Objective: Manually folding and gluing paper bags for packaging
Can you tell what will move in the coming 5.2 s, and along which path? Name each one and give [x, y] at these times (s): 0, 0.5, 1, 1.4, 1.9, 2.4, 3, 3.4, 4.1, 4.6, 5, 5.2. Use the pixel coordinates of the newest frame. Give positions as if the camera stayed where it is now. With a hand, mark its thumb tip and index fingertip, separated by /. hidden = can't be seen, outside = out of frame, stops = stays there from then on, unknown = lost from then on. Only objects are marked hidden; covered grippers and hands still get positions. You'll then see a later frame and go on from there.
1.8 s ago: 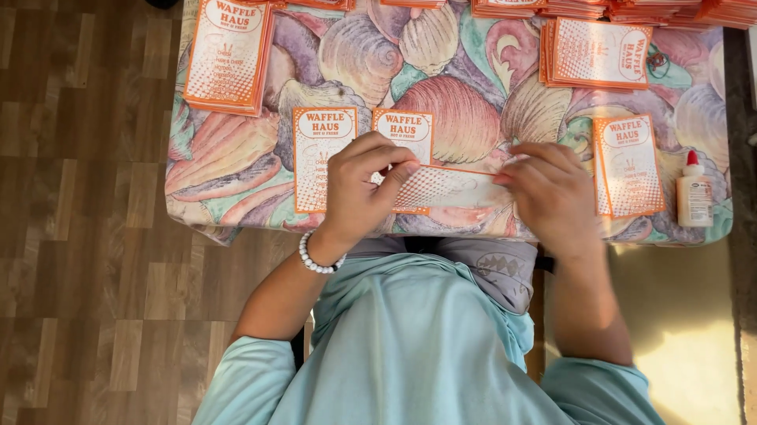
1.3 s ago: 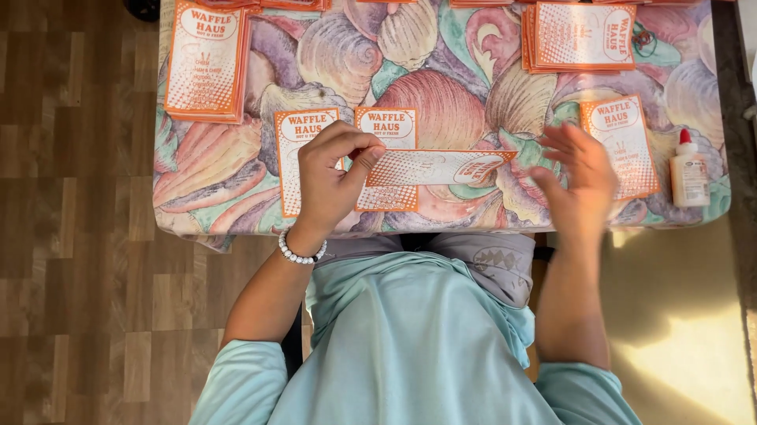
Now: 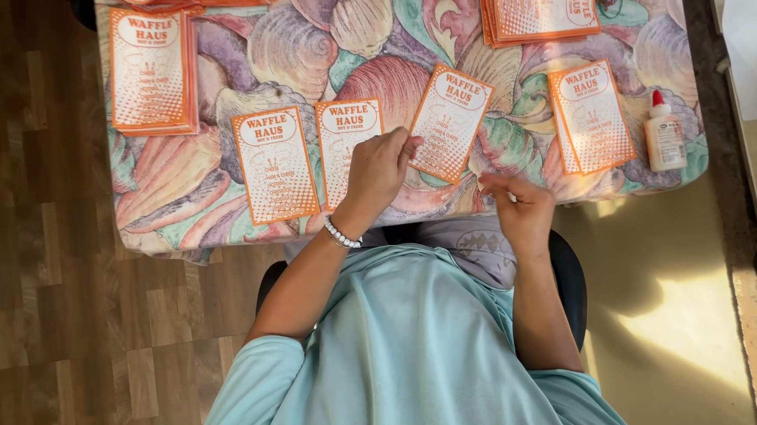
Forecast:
orange and white Waffle Haus paper bag: [450, 123] [448, 116] [594, 94] [590, 114] [589, 116] [589, 116] [586, 111] stops
orange and white Waffle Haus paper bag: [351, 151] [351, 151] [351, 151] [363, 162] [363, 160] [383, 148] [421, 130] [419, 129] [440, 125] stops
white glue bottle with red cap: [665, 139] [665, 139] [665, 139] [665, 139] [665, 139] [665, 139] [660, 136] [666, 126] [496, 111] [537, 139] [404, 168] [379, 176]
left hand: [420, 140]/[404, 158] [362, 205]/[366, 199] [390, 235]/[350, 222] [370, 218]/[367, 215] [370, 214]/[370, 214] [394, 195]/[393, 195] [397, 174]/[393, 179] [384, 177]/[382, 183] [401, 207]/[397, 198] [389, 208]/[403, 183] [383, 211]/[394, 190] [384, 211]/[397, 195]
right hand: [488, 182]/[485, 175] [411, 167]/[410, 161] [662, 131]/[652, 139] [646, 144]/[639, 149] [652, 164]/[648, 163] [588, 168]/[588, 166] [668, 154]/[671, 140] [669, 156]/[685, 132] [513, 128]/[519, 116] [575, 152]/[583, 144] [482, 163]/[475, 141] [432, 180]/[455, 141]

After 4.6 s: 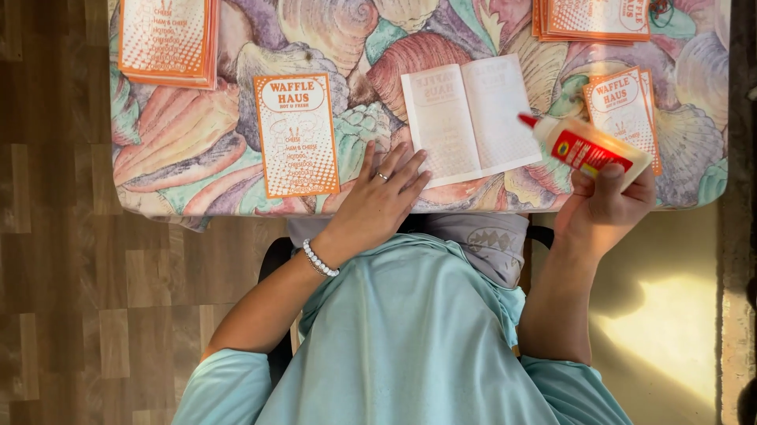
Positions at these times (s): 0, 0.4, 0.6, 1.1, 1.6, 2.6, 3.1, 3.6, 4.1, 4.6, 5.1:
white glue bottle with red cap: [591, 149] [484, 166] [457, 170] [467, 173] [452, 172] [500, 163] [556, 152] [589, 144] [595, 152] [453, 161] [445, 139]
left hand: [413, 198]/[430, 175] [405, 201]/[419, 181] [406, 201]/[421, 186] [404, 204]/[418, 192] [402, 206]/[421, 195] [399, 207]/[417, 196] stops
right hand: [610, 165]/[616, 157] [528, 166]/[518, 141] [469, 177]/[496, 138] [472, 175]/[491, 152] [451, 170]/[465, 149] [507, 153]/[523, 141] [564, 142]/[588, 140] [598, 132]/[623, 127] [607, 143]/[614, 136] [456, 152]/[465, 140] [444, 132]/[455, 115]

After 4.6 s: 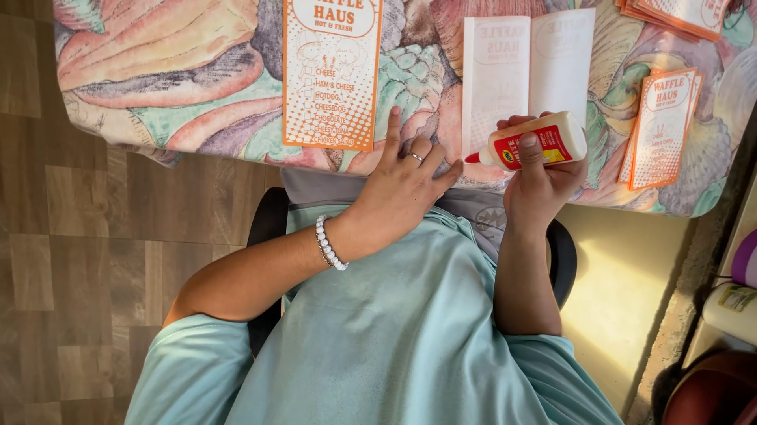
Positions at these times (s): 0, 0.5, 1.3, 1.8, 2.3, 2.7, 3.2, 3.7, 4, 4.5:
orange and white Waffle Haus paper bag: [528, 83] [528, 83] [528, 83] [528, 83] [528, 83] [514, 91] [504, 91] [502, 156] [503, 139] [563, 165]
white glue bottle with red cap: [532, 144] [529, 116] [534, 43] outside outside [731, 144] [691, 183] [739, 204] stops
left hand: [433, 179]/[457, 162] [429, 182]/[454, 165] [435, 182]/[457, 161] [434, 183]/[454, 161] [450, 157]/[441, 162] outside/[532, 3] [531, 20]/[540, 20] [526, 64]/[535, 81] [525, 52]/[529, 73] [629, 195]/[673, 140]
right hand: [528, 132]/[534, 118] [515, 104]/[532, 86] [521, 24]/[538, 14] outside outside [748, 158]/[749, 155] [705, 193]/[705, 203] [742, 218]/[756, 221] [543, 165]/[604, 106] [578, 183]/[707, 100]

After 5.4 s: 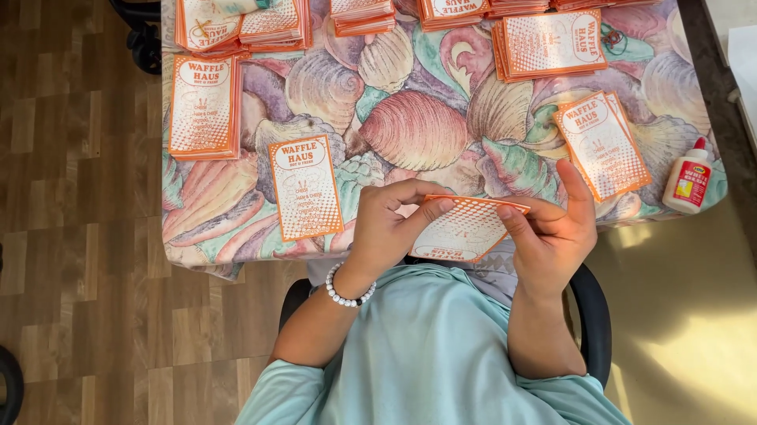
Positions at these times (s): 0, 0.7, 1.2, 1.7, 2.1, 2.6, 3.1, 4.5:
orange and white Waffle Haus paper bag: [465, 227] [455, 221] [446, 234] [434, 224] [438, 217] [440, 169] [482, 200] [494, 226]
left hand: [450, 201]/[450, 192] [426, 202]/[428, 200] [418, 202]/[419, 207] [408, 198]/[409, 197] [414, 197]/[415, 201] [371, 152]/[374, 147] [425, 175]/[422, 167] [419, 195]/[419, 196]
right hand: [506, 208]/[569, 164] [491, 210]/[550, 159] [484, 214]/[546, 162] [537, 199]/[557, 170] [471, 186]/[473, 193] [519, 198]/[512, 162] [521, 190]/[565, 144] [575, 197]/[630, 151]

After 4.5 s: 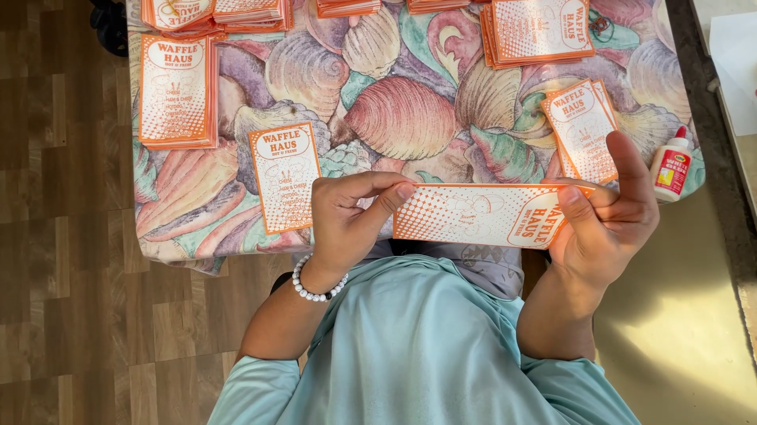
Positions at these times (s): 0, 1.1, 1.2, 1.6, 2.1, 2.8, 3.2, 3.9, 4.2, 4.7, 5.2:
orange and white Waffle Haus paper bag: [485, 215] [429, 186] [434, 188] [437, 199] [428, 192] [435, 191] [417, 185] [427, 172] [444, 134] [639, 111] [593, 129]
left hand: [409, 184]/[409, 185] [358, 169]/[359, 165] [359, 172]/[360, 169] [367, 179]/[365, 179] [375, 181]/[375, 181] [381, 170]/[383, 170] [356, 162]/[357, 166] [358, 153]/[361, 155] [362, 129]/[368, 129] [327, 185]/[329, 175] [273, 222]/[273, 237]
right hand: [566, 185]/[622, 138] [611, 151]/[615, 161] [565, 170]/[590, 158] [502, 167]/[550, 123] [467, 188]/[479, 153] [475, 174]/[493, 160] [585, 138]/[578, 139] [595, 150]/[593, 163] [489, 201]/[492, 168] [646, 139]/[640, 141] [610, 143]/[620, 135]

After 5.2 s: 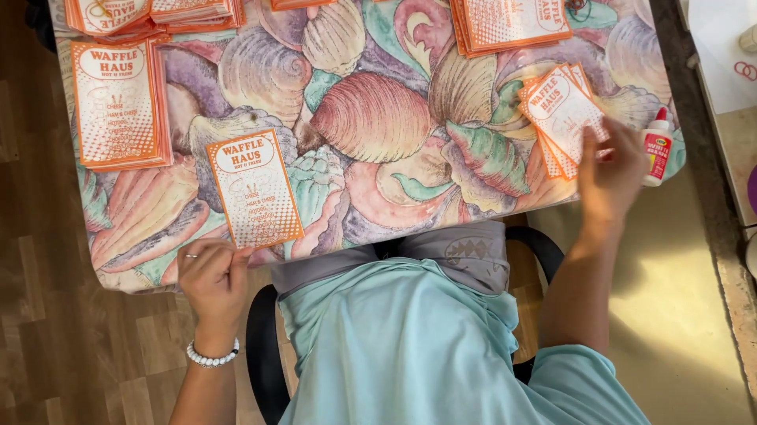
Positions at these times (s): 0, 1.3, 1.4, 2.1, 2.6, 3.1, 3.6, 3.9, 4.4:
orange and white Waffle Haus paper bag: [254, 190] [466, 166] [470, 174] [470, 151] [459, 155] [426, 140] stops
white glue bottle with red cap: [654, 152] [573, 159] [565, 184] [526, 168] [525, 165] [505, 141] [578, 182] [471, 178] [417, 191]
left hand: [239, 244]/[241, 259] [441, 220]/[420, 207] [432, 226]/[421, 211] [447, 198]/[432, 189] [423, 163]/[415, 170] [395, 214]/[389, 211] [378, 220]/[385, 198] [375, 233]/[381, 207] [373, 240]/[381, 215]
right hand: [588, 131]/[598, 121] [599, 176]/[585, 151] [591, 184]/[571, 156] [558, 166]/[522, 158] [551, 164]/[527, 158] [525, 137]/[526, 135] [562, 178]/[580, 171] [469, 182]/[481, 167] [415, 197]/[432, 176]

